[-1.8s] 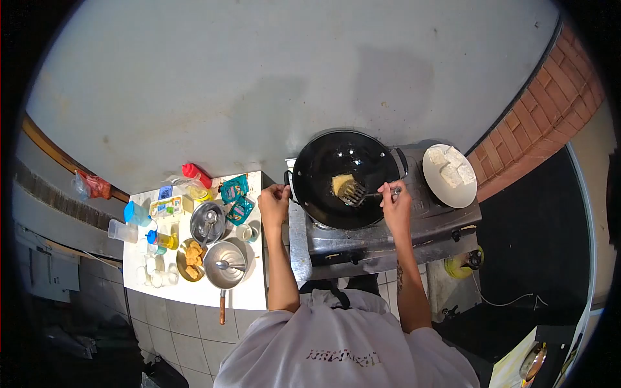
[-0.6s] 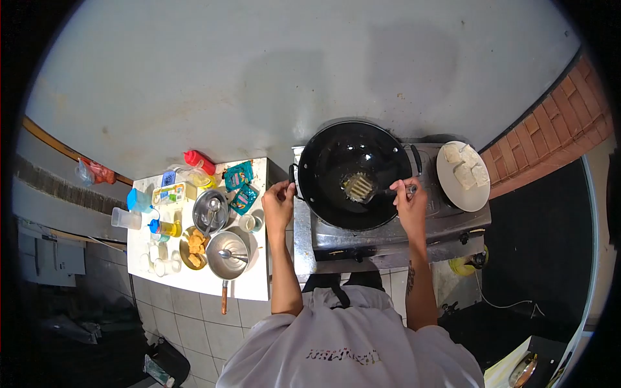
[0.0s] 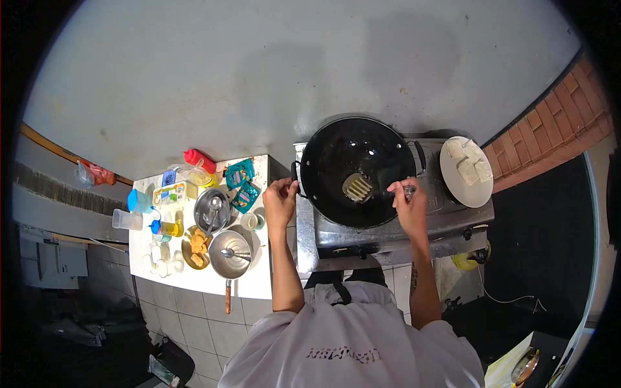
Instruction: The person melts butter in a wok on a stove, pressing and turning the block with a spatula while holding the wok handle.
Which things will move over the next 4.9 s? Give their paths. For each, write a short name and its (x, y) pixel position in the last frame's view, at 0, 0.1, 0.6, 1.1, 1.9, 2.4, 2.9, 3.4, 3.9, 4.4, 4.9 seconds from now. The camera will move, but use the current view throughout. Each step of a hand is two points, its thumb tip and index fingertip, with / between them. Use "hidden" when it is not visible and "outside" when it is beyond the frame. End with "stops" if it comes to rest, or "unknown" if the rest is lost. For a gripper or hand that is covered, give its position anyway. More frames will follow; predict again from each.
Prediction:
slotted metal spatula: (370, 191) (370, 189) (376, 184) (385, 197) stops
right hand: (395, 183)/(394, 188) (396, 181)/(397, 186) (408, 188)/(407, 189) (417, 199)/(416, 200) (418, 220)/(418, 212) (456, 362)/(437, 329) unknown

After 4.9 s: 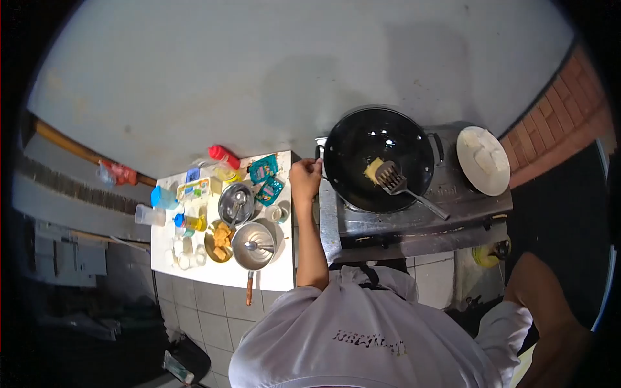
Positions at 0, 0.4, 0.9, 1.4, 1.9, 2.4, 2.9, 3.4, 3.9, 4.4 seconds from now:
slotted metal spatula: (404, 188) (404, 188) (404, 188) (404, 188) (404, 188) (404, 188) (404, 188) (404, 188) (402, 184) (406, 167)

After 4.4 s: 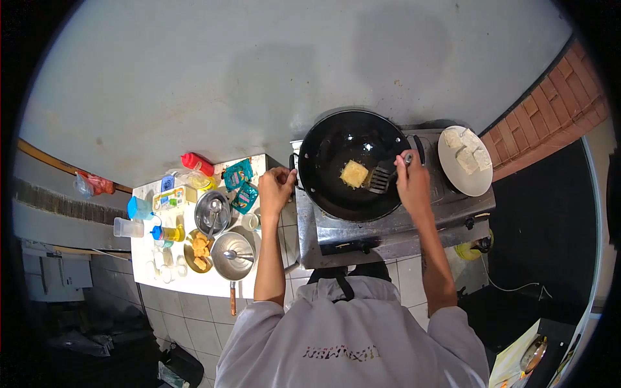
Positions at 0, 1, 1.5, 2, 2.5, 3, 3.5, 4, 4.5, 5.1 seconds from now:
slotted metal spatula: (386, 175) (386, 175) (368, 172) (370, 182) (379, 177) (377, 172) (371, 173) (372, 174) (376, 180) (369, 183)
yellow butter-like block: (354, 175) (354, 175) (355, 170) (361, 174) (363, 171) (369, 167) (369, 173) (371, 174) (363, 173) (357, 178)
right hand: (399, 158)/(403, 157) (397, 156)/(401, 154) (395, 158)/(395, 161) (397, 175)/(397, 174) (410, 168)/(409, 169) (402, 164)/(403, 164) (392, 162)/(393, 164) (399, 162)/(398, 163) (406, 177)/(405, 178) (395, 176)/(393, 177)

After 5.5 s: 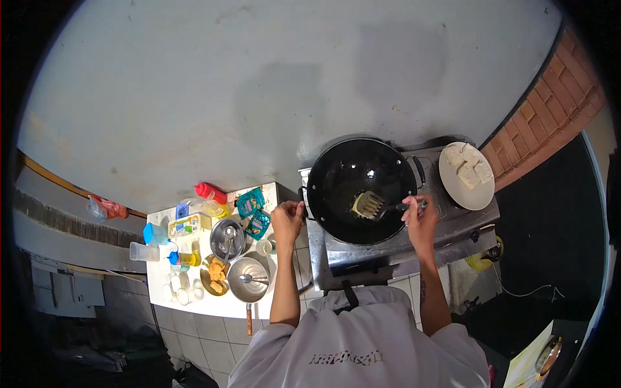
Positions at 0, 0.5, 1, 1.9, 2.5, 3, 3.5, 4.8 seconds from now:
yellow butter-like block: (365, 205) (362, 205) (359, 203) (347, 197) (350, 198) (358, 205) (359, 199) (359, 206)
right hand: (412, 198)/(411, 199) (401, 205)/(403, 205) (403, 202)/(403, 203) (404, 205)/(404, 208) (395, 203)/(395, 206) (405, 198)/(406, 201) (398, 201)/(397, 204) (395, 199)/(396, 201)

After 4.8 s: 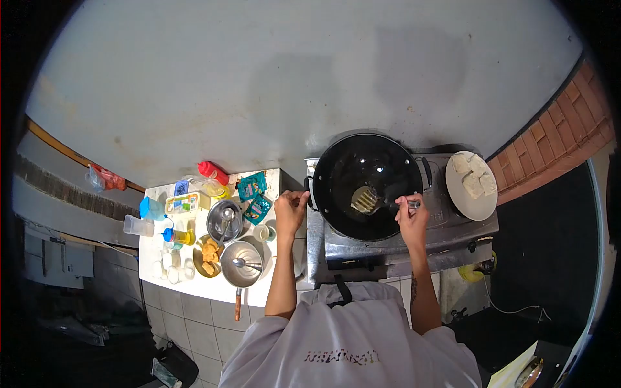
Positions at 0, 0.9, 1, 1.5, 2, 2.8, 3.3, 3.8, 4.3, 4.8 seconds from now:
slotted metal spatula: (376, 202) (382, 196) (381, 196) (382, 193) (383, 203) (372, 204) (370, 211) (384, 208) (388, 207) (391, 204)
yellow butter-like block: (365, 201) (350, 199) (349, 198) (360, 197) (360, 197) (353, 200) (353, 200) (368, 199) stops
right hand: (402, 199)/(403, 201) (399, 195)/(400, 196) (399, 194)/(399, 196) (396, 194)/(398, 194) (406, 199)/(406, 201) (396, 200)/(397, 203) (387, 219)/(389, 219) (396, 217)/(400, 215) (401, 210)/(404, 211) (408, 203)/(408, 204)

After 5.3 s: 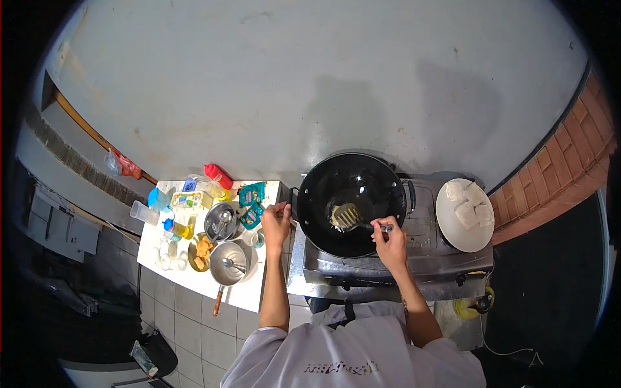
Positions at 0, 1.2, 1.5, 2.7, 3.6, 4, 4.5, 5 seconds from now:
slotted metal spatula: (357, 221) (358, 220) (358, 218) (360, 223) (363, 224) (361, 221) (379, 215) (360, 219)
right hand: (377, 224)/(377, 225) (372, 222)/(375, 222) (372, 220)/(376, 220) (372, 227)/(377, 227) (377, 225)/(381, 227) (376, 225)/(379, 226) (391, 217)/(394, 214) (374, 203)/(377, 204)

